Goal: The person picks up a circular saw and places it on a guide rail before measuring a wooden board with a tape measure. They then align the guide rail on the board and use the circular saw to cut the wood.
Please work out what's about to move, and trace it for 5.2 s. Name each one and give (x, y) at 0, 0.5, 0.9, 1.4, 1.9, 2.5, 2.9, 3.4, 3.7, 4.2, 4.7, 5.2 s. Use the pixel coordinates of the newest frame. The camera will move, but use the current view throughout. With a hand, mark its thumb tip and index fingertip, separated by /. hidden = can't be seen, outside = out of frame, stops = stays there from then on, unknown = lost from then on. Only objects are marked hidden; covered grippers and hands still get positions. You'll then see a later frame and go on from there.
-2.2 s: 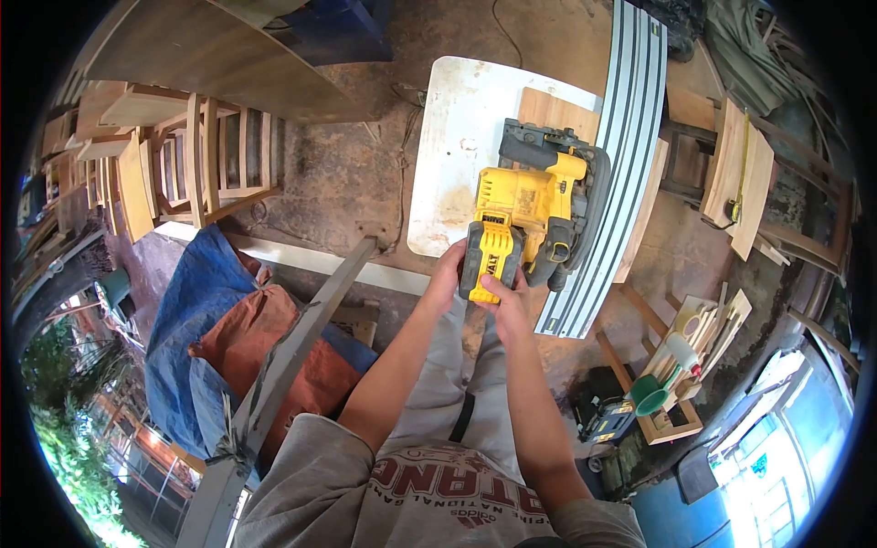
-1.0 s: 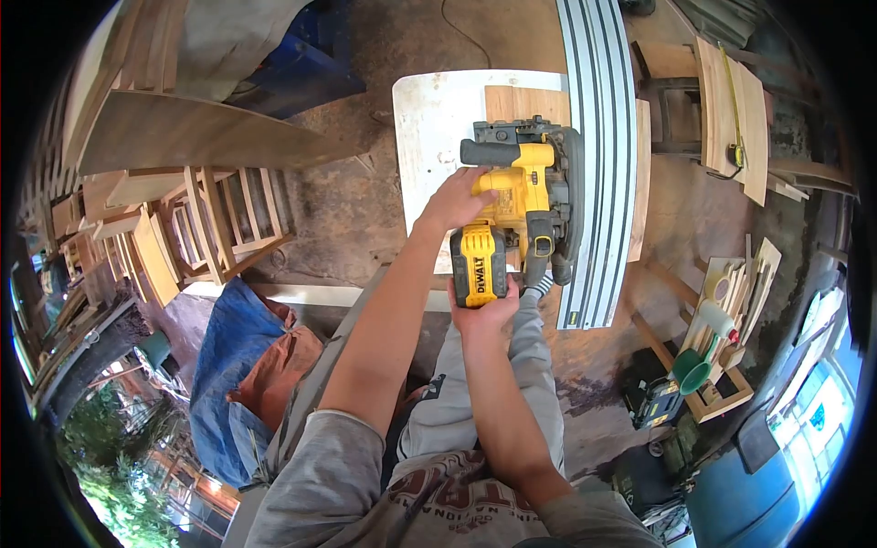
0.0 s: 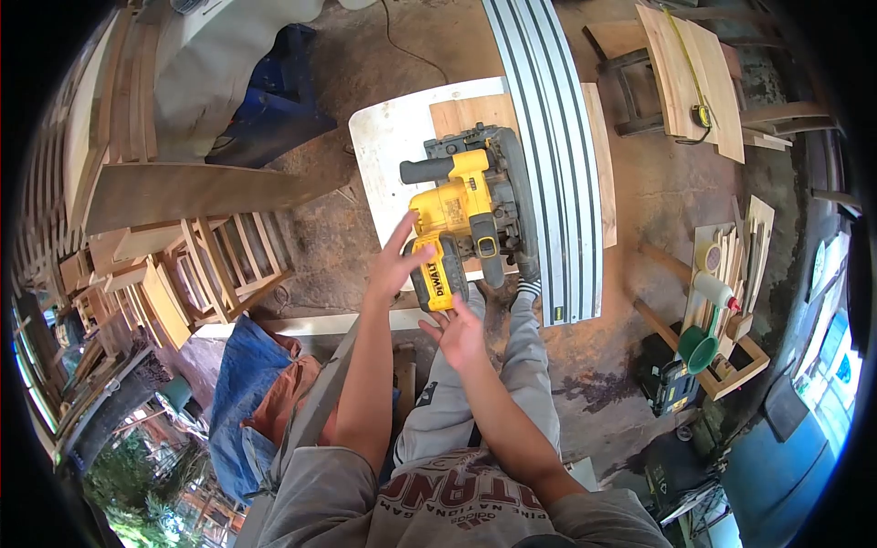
yellow and black circular saw: (469, 208) (468, 206) (468, 206) (462, 203) (462, 203) (462, 203) (462, 203) (462, 203) (462, 203) (462, 202) (469, 205) (554, 285)
aluminium guide rail: (559, 153) (559, 153) (559, 153) (559, 153) (559, 153) (552, 167) (553, 162) (558, 161) (549, 155) (552, 133) (553, 125) (553, 125)
left hand: (433, 245)/(416, 216) (440, 266)/(424, 231) (441, 264)/(427, 231) (440, 262)/(422, 236) (598, 259)/(597, 238) (563, 217)/(543, 166) (561, 216)/(542, 165) (563, 215)/(543, 166) (562, 208)/(541, 167) (593, 194)/(576, 188) (572, 348)/(576, 304) (484, 165)/(479, 141)
right hand: (460, 293)/(443, 288) (450, 300)/(448, 291) (448, 300)/(450, 291) (535, 311)/(535, 309) (609, 283)/(611, 276) (602, 262)/(605, 252) (604, 261)/(609, 248) (606, 262)/(609, 249) (525, 312)/(530, 293) (489, 283)/(504, 264) (481, 252)/(487, 238) (574, 341)/(579, 325)

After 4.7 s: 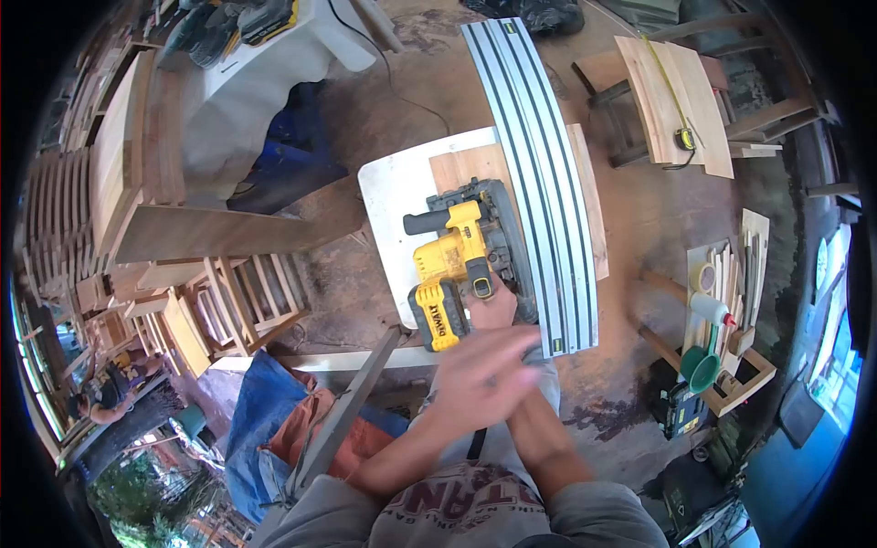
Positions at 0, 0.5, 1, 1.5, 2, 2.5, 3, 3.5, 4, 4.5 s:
yellow and black circular saw: (467, 249) (547, 319) (565, 318) (561, 314) (565, 311) (562, 311) (560, 309) (557, 304) (555, 298) (557, 294)
left hand: (532, 371)/(533, 335) (476, 215)/(471, 193) (527, 238)/(523, 188) stops
right hand: (474, 293)/(479, 281) (560, 369)/(565, 354) (593, 362)/(598, 345) (587, 357)/(594, 342) (590, 362)/(594, 339) (600, 362)/(603, 335) (602, 357)/(597, 345) (599, 348)/(594, 338) (595, 334)/(589, 326) (595, 327)/(587, 319)

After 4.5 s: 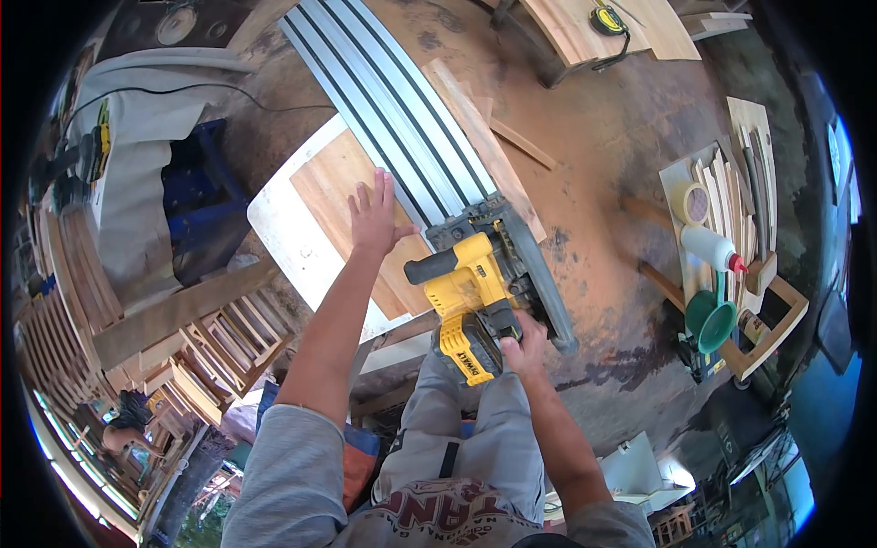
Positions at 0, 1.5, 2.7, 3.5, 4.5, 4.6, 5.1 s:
yellow and black circular saw: (482, 278) (446, 224) (428, 197) (417, 187) (413, 180) (413, 179) (410, 173)
left hand: (415, 230)/(386, 175) (402, 226)/(395, 192) (401, 240)/(398, 205) (401, 248)/(397, 209) (399, 246)/(398, 212) stops
right hand: (500, 338)/(505, 316) (462, 275)/(473, 263) (446, 245)/(461, 239) (436, 227)/(451, 226) (432, 219)/(447, 218) (432, 218)/(446, 217) (428, 212)/(443, 211)

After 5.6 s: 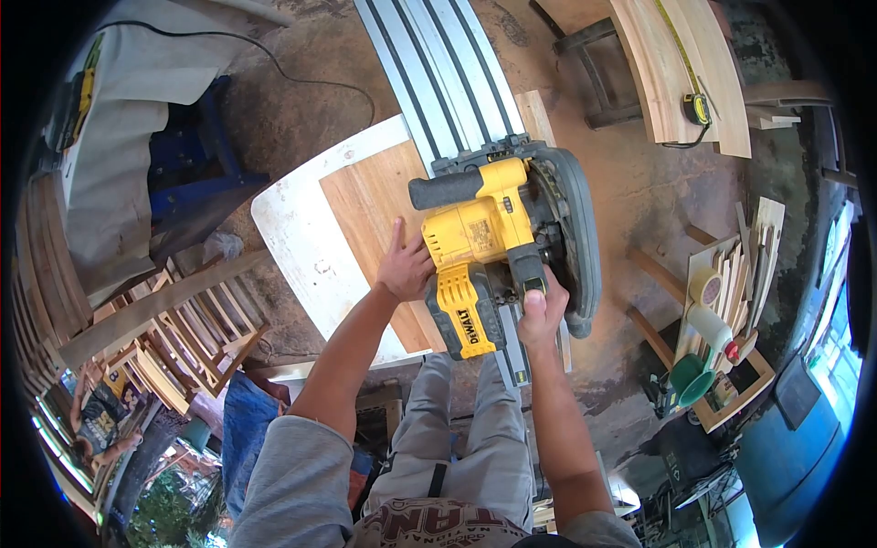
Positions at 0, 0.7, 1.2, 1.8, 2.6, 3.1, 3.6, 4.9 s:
yellow and black circular saw: (502, 229) (499, 218) (497, 207) (494, 197) (490, 188) (488, 180) (483, 171) (455, 118)
left hand: (430, 274)/(439, 253) (433, 285)/(440, 248) (436, 290)/(440, 244) (440, 286)/(447, 249) (442, 282)/(448, 249) (442, 278)/(448, 247) (447, 276)/(450, 242) (448, 279)/(453, 239)
right hand: (534, 290)/(523, 273) (530, 276)/(521, 262) (529, 262)/(518, 253) (525, 250)/(515, 244) (518, 238)/(512, 232) (515, 227)/(511, 224) (509, 213)/(507, 212) (453, 141)/(483, 128)

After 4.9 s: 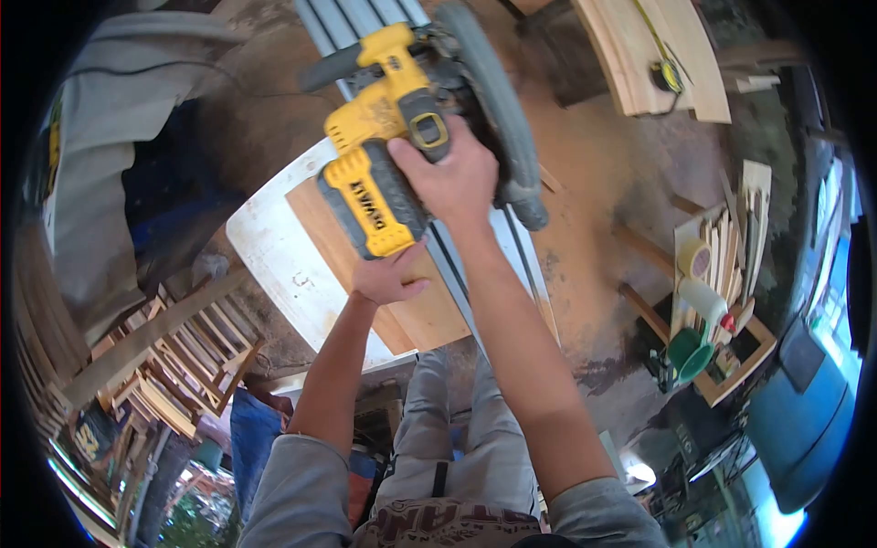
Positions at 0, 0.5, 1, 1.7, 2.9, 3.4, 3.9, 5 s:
yellow and black circular saw: (408, 116) (407, 116) (413, 127) (444, 250) (297, 339) stops
aluminium guide rail: (486, 253) (486, 253) (486, 253) (486, 253) (486, 253) (454, 198) (558, 310) (760, 368)
left hand: (423, 280)/(422, 239) (406, 269)/(404, 232) (424, 279)/(419, 234) (407, 267)/(407, 239) (330, 426)/(337, 413) (481, 352)/(487, 347) (510, 430)/(523, 400) (421, 506)/(430, 506)
right hand: (397, 144)/(429, 125) (420, 169)/(434, 136) (426, 201)/(445, 167) (448, 384)/(446, 353) (399, 394)/(399, 376) (550, 349)/(544, 338) (613, 452)/(609, 436) unknown

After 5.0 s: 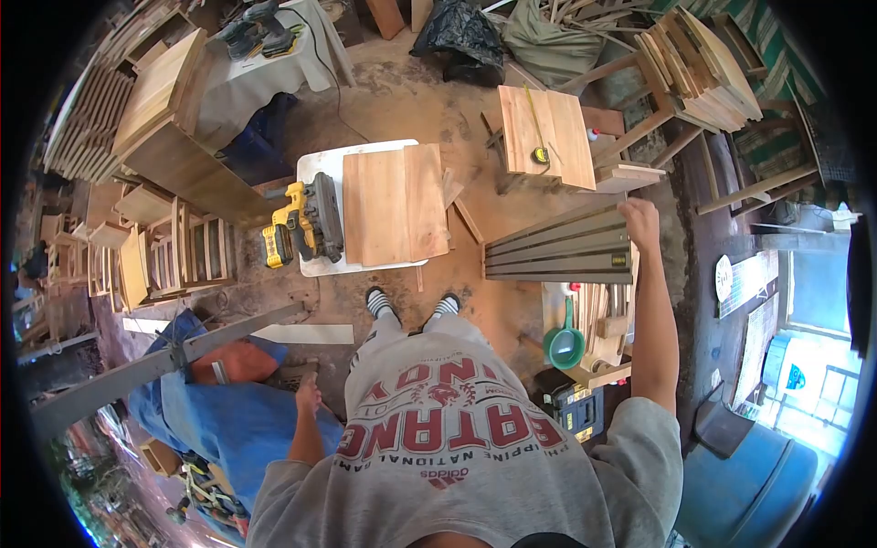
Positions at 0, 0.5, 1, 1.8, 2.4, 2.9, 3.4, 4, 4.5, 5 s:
aluminium guide rail: (569, 249) (562, 269) (575, 294) (579, 305) (545, 304) stops
yellow tape measure: (540, 156) (540, 156) (540, 156) (540, 156) (540, 156) (540, 156) (539, 151) (448, 159) (443, 152) (456, 148)
pencil: (555, 152) (555, 152) (555, 152) (555, 152) (555, 152) (555, 147) hidden hidden (441, 144) (454, 140)
left hand: (311, 379)/(317, 386) (291, 307)/(296, 312) (300, 313)/(301, 316) (374, 308)/(373, 319) (428, 254)/(431, 263) (437, 279)/(438, 286) (436, 245)/(436, 251) (341, 158)/(337, 160) (353, 153)/(341, 157) (355, 151)/(342, 157)
right hand: (623, 207)/(627, 212) (629, 250)/(634, 253) (633, 287)/(639, 294) (661, 271)/(663, 275) (567, 170)/(567, 172) (556, 151)/(558, 151) (530, 148)/(541, 144) (449, 164)/(440, 153) (445, 153)/(436, 147) (459, 149)/(446, 144)

